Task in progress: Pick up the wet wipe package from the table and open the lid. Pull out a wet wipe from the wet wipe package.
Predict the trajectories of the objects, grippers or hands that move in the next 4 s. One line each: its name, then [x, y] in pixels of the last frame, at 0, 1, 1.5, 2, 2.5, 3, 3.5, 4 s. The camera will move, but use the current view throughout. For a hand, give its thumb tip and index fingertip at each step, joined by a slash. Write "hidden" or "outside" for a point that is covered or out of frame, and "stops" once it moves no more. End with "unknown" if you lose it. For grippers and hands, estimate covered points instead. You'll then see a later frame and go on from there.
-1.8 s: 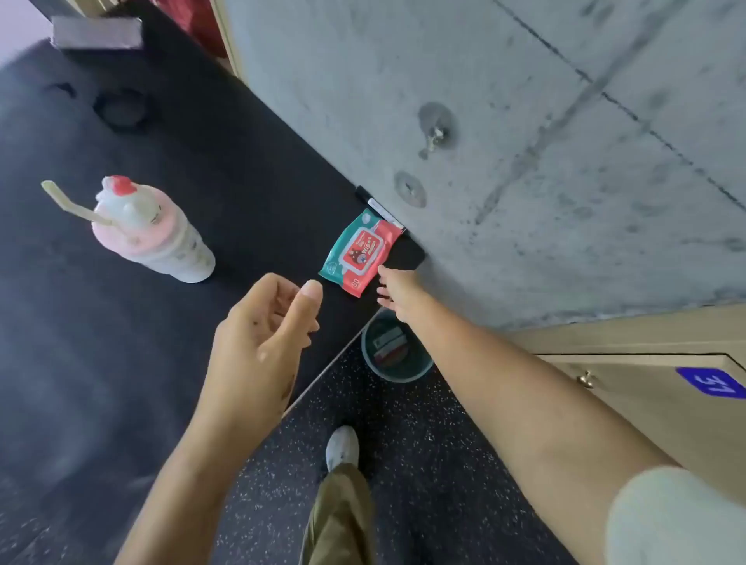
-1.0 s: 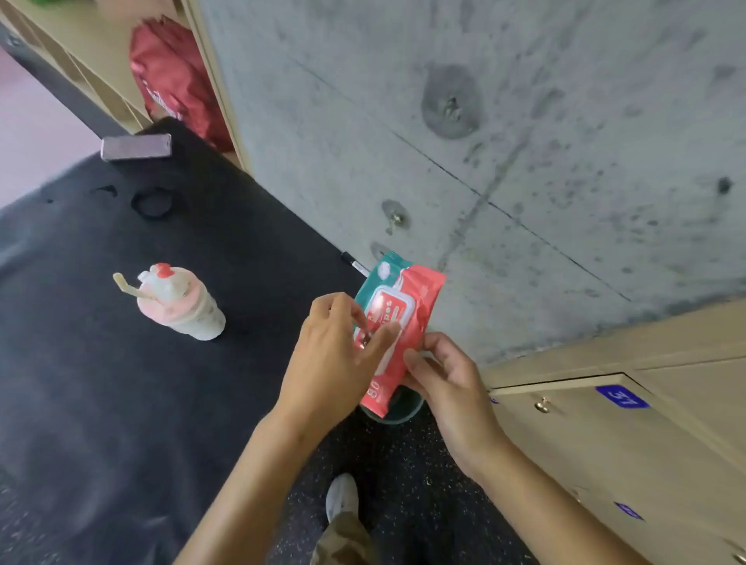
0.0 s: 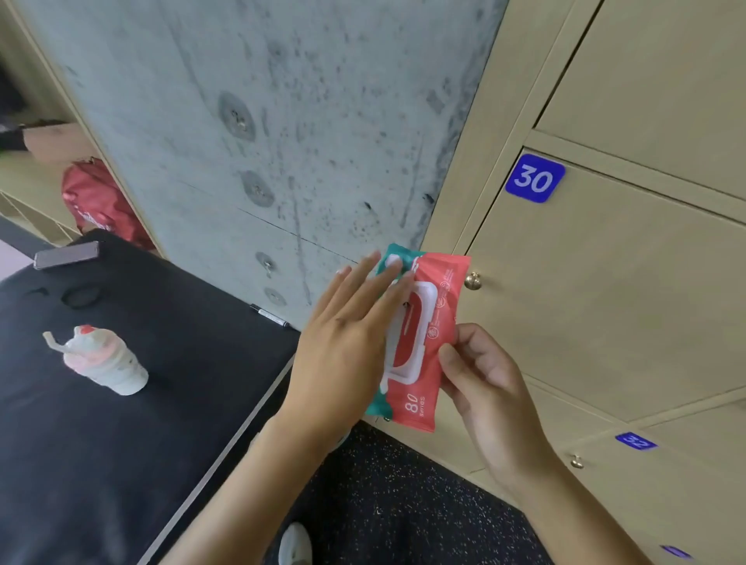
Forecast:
red and teal wet wipe package: [410, 335] [397, 316] [409, 325] [401, 317] [392, 322] [403, 316] [393, 320] [383, 320]
left hand: [377, 316]/[402, 274] [382, 286]/[383, 289] [381, 314]/[391, 320] [375, 307]/[349, 301] [376, 309]/[366, 338] [380, 341]/[380, 342] [385, 320]/[350, 330] [385, 338]/[336, 283]
right hand: [446, 349]/[428, 350] [436, 327]/[418, 329] [447, 312]/[429, 312] [444, 322]/[424, 322] [437, 337]/[420, 331] [450, 320]/[432, 315] [436, 335]/[419, 331] [429, 324]/[413, 317]

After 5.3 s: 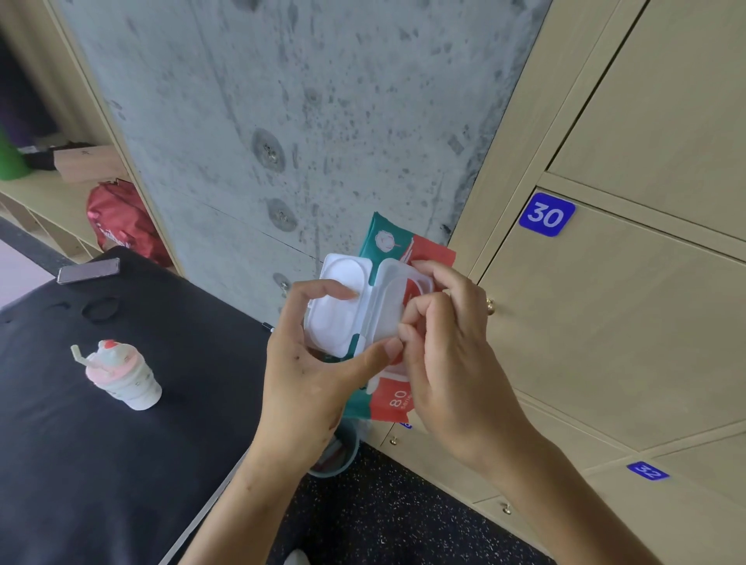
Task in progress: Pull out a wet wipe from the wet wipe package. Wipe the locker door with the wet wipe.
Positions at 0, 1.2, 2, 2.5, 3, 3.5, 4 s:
red and teal wet wipe package: [389, 317] [331, 337] [257, 360] [257, 385] [257, 374] stops
white wet wipe: hidden [374, 308] [305, 332] [296, 364] [295, 322] [449, 311] [489, 317]
left hand: [399, 343]/[349, 297] [324, 335]/[296, 317] [253, 358]/[239, 347] [246, 382]/[237, 378] [262, 337]/[260, 329] [376, 271]/[380, 269] [474, 259]/[439, 178]
right hand: [408, 317]/[411, 324] [427, 279]/[417, 284] [348, 316]/[345, 315] [327, 348]/[322, 348] [309, 317]/[322, 322] [434, 312]/[446, 304] [505, 333]/[503, 324]

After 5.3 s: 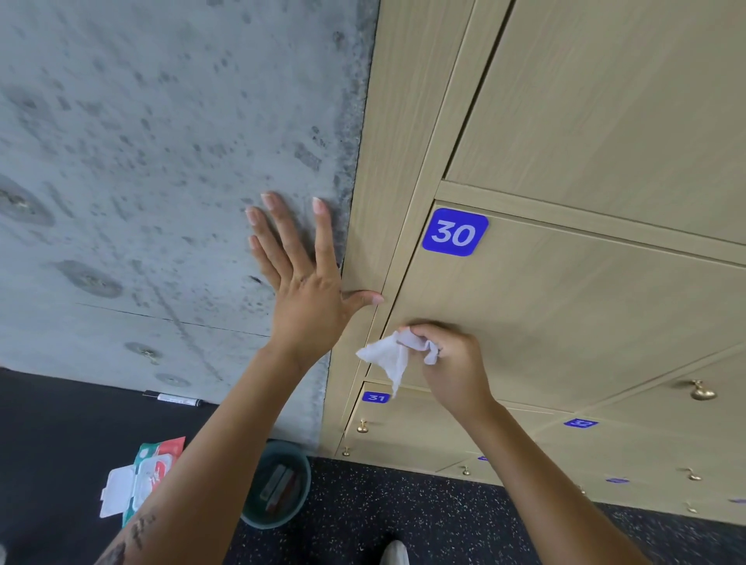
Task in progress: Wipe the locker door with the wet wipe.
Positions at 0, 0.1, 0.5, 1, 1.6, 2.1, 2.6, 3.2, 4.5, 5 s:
white wet wipe: [396, 352] [405, 354] [495, 269] outside outside outside outside hidden hidden hidden
left hand: [394, 287]/[301, 195] [394, 284]/[307, 195] [371, 130]/[343, 50] unknown
right hand: [436, 353]/[417, 353] [425, 349]/[402, 342] [528, 275]/[519, 267] unknown

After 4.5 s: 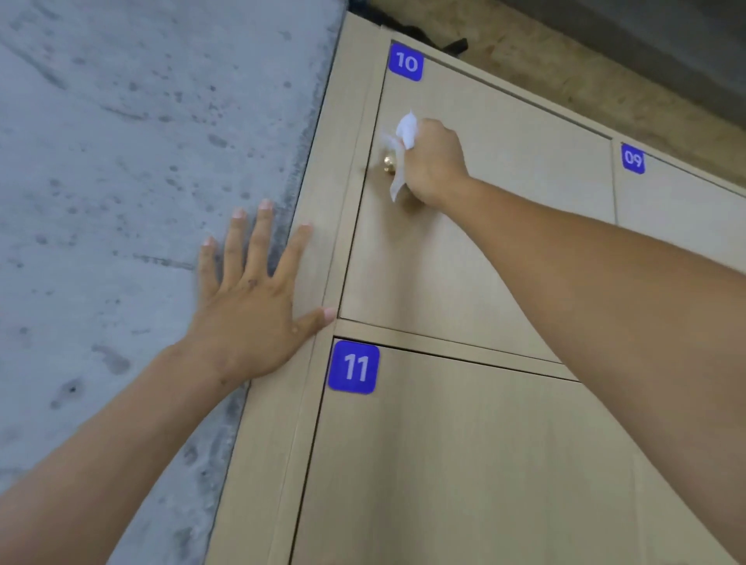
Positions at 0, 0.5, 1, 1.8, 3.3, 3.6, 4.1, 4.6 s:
white wet wipe: [401, 146] [600, 225] [656, 248] [652, 242] outside outside outside outside
left hand: [338, 301]/[300, 213] [548, 331]/[524, 255] [617, 364]/[578, 305] [637, 367]/[600, 295] outside/[613, 483] outside/[613, 482] outside/[624, 549] outside
right hand: [407, 140]/[401, 149] [620, 217]/[610, 207] [667, 248]/[660, 242] [670, 244]/[648, 229] outside outside outside outside

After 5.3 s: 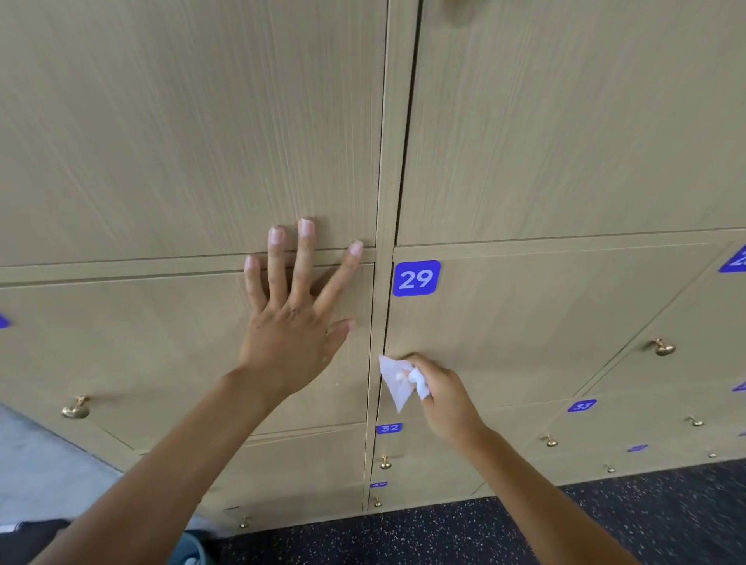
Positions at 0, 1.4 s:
white wet wipe: [402, 380] [283, 462]
left hand: [348, 322]/[346, 243] [105, 449]/[107, 401]
right hand: [423, 382]/[398, 372] [291, 475]/[275, 450]

